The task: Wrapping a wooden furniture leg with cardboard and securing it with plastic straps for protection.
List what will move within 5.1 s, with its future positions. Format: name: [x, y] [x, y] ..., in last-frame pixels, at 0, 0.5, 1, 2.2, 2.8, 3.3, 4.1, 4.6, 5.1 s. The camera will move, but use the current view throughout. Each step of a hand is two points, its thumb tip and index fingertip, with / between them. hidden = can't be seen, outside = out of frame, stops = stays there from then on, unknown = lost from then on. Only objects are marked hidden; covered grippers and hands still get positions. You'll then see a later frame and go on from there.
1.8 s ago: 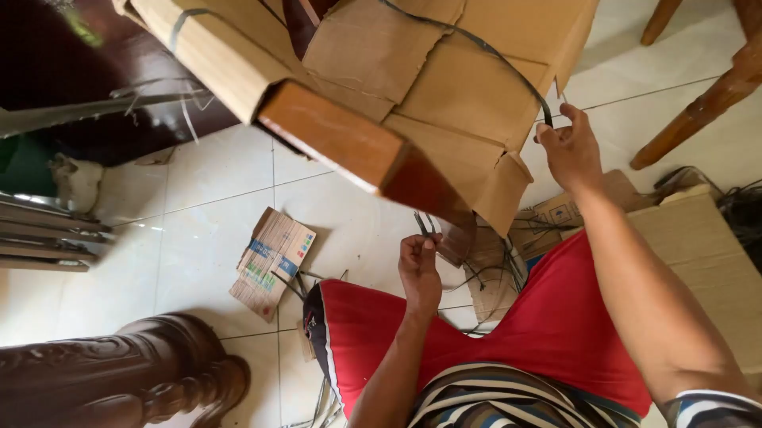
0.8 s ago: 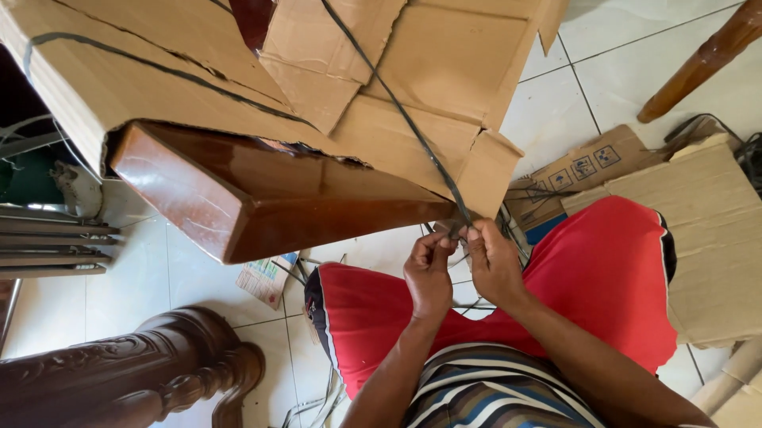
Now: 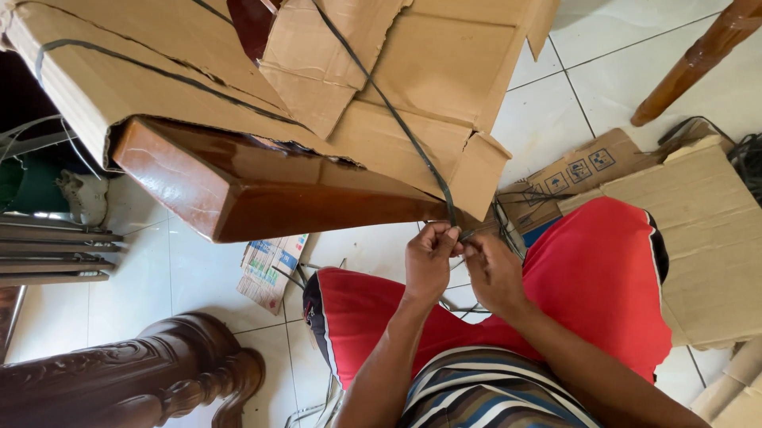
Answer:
long black plastic strap: [398, 117] [399, 123] [401, 127] [399, 129] [400, 133] [400, 131] [395, 126] stops
left hand: [453, 231]/[457, 229] [450, 231]/[457, 230] [436, 232]/[443, 235] [443, 226]/[454, 242] [443, 239]/[444, 252] [443, 240]/[444, 255] [423, 222]/[426, 227] [429, 230]/[433, 231] [438, 231]/[444, 229]
right hand: [468, 248]/[463, 249] [458, 237]/[458, 239] [483, 227]/[482, 230] [450, 222]/[452, 222] [463, 234]/[448, 223] [451, 236]/[445, 228] [468, 212]/[464, 229] [468, 215]/[464, 224] [455, 222]/[456, 216]

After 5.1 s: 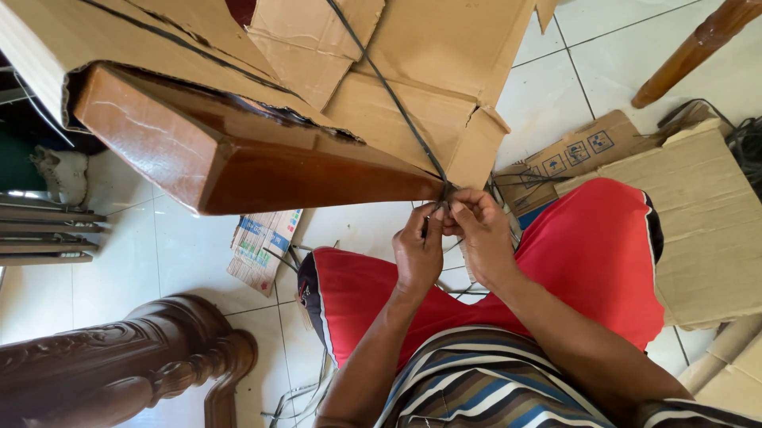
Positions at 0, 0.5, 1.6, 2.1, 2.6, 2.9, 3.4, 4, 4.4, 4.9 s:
left hand: [436, 213]/[442, 211] [425, 205]/[435, 225] [432, 199]/[428, 202] [440, 208]/[440, 199] [432, 217]/[441, 209] [434, 228]/[444, 229] [447, 245]/[449, 238] [449, 201]/[443, 225] [448, 203]/[445, 225] [446, 203]/[459, 205]
right hand: [453, 204]/[454, 198] [449, 202]/[446, 203] [451, 201]/[448, 198] [449, 207]/[450, 200] [463, 209]/[458, 199] [453, 210]/[452, 213] [431, 214]/[449, 227] [442, 216]/[451, 231] [447, 230]/[447, 231] [454, 222]/[449, 222]

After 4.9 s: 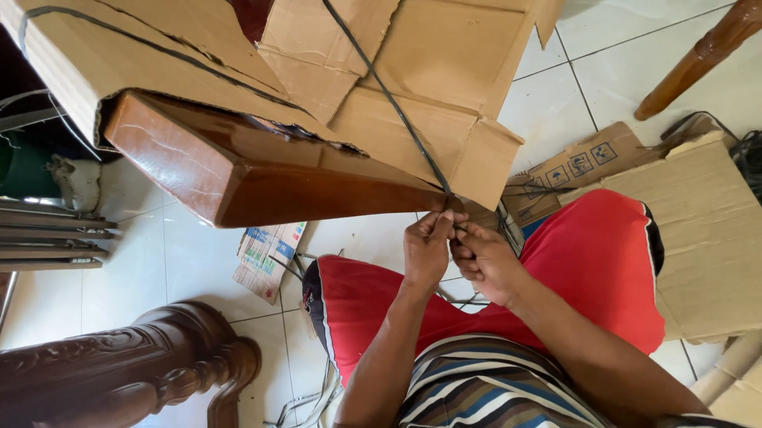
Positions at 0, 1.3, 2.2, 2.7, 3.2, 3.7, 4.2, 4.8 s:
long black plastic strap: [394, 107] [382, 97] [389, 89] [381, 98] [389, 130] [389, 144] stops
large flat cardboard sheet: [693, 232] [693, 232] [693, 232] [693, 232] [693, 232] [677, 224] [659, 236] [659, 236]
loose black plastic strap: hidden hidden [503, 226] [503, 226] [503, 226] [503, 226] [503, 226] [487, 235]
left hand: [449, 215]/[462, 217] [453, 216]/[461, 239] [453, 218]/[464, 240] [449, 220]/[457, 229] [455, 213]/[459, 226] [449, 219]/[459, 230] [452, 219]/[465, 230] [447, 219]/[459, 233]
right hand: [457, 233]/[453, 233] [475, 219]/[458, 235] [517, 279]/[506, 272] [610, 306]/[590, 302] outside [751, 316]/[750, 325] [614, 240]/[604, 232] [485, 269]/[500, 273]

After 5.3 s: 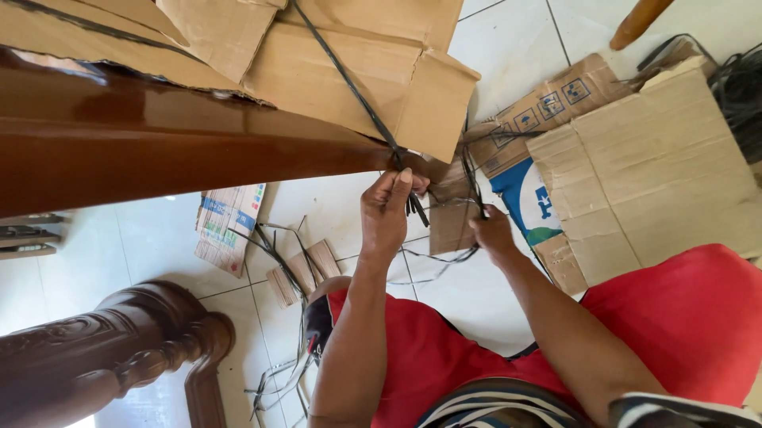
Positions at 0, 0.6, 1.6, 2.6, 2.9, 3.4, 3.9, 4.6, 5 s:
long black plastic strap: [346, 83] [328, 78] [349, 98] [364, 100] stops
rectangular corrugated cardboard piece: [452, 212] [494, 216] [473, 241] [473, 241] [473, 241] [473, 241] [473, 241] [473, 241] [426, 252]
loose black plastic strap: [473, 184] [491, 186] [478, 194] [486, 202] [480, 196] [461, 196] [471, 170] [468, 185] [474, 193]
left hand: [407, 172]/[422, 186] [402, 174]/[417, 185] [405, 177]/[418, 187] [403, 196]/[376, 200] [401, 199]/[383, 195] [407, 206]/[397, 200] [418, 215]/[409, 209] [425, 220]/[418, 212] [422, 222]/[414, 215]
right hand: [472, 220]/[479, 209] [520, 235]/[538, 212] [496, 220]/[502, 216] [527, 188]/[530, 188] [498, 200]/[503, 202] [475, 196]/[482, 192] [462, 194]/[460, 193] [473, 200]/[470, 199] [459, 203]/[457, 204]

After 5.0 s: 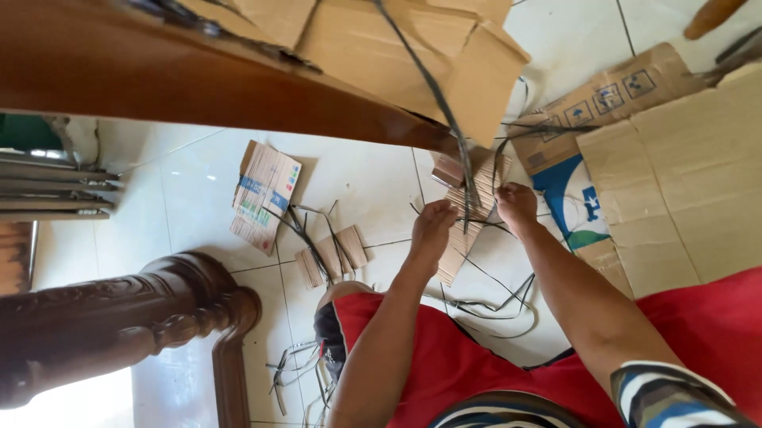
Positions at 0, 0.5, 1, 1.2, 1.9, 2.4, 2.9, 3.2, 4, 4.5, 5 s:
rectangular corrugated cardboard piece: [468, 218] [518, 179] [722, 108] [684, 178] outside [227, 11] [241, 51] [251, 58] [222, 90] [192, 18] [156, 19]
left hand: [457, 210]/[448, 203] [469, 208]/[466, 200] [493, 227]/[493, 211] [537, 262]/[500, 192] [275, 296]/[250, 210] [35, 256]/[108, 306] outside/[69, 316] [116, 238]/[166, 272] [229, 290]/[267, 147] [284, 155]/[242, 4] [257, 153]/[209, 98]
right hand: [496, 196]/[494, 198] [608, 153]/[611, 146] outside outside [528, 241]/[570, 96] [230, 263]/[208, 103] [258, 228]/[287, 30] [302, 199]/[319, 62] [196, 134]/[201, 61] [270, 218]/[285, 44] [294, 215]/[329, 116]

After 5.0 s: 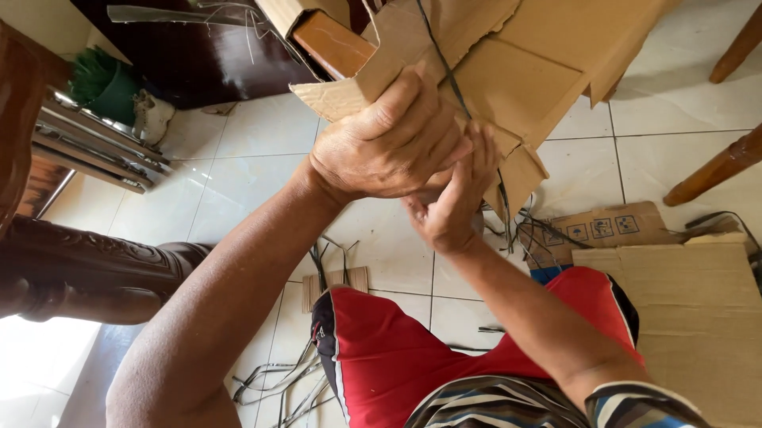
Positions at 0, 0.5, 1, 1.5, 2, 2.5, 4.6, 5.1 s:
long black plastic strap: [457, 95] [457, 95] [457, 95] [457, 95] [479, 121] hidden hidden hidden
rectangular corrugated cardboard piece: [383, 71] [377, 80] [388, 103] [400, 112] [403, 119] [411, 116] hidden [568, 198]
left hand: [466, 141]/[437, 115] [472, 134]/[435, 103] [443, 156]/[445, 139] [457, 163]/[458, 147] [461, 176]/[460, 160] [463, 178]/[468, 165] [453, 201]/[454, 198] [444, 208]/[443, 213]
right hand: [409, 198]/[461, 147] [436, 157]/[447, 169] [433, 171]/[453, 159] [461, 209]/[498, 167] [500, 208]/[501, 202] [475, 203]/[478, 188] unknown

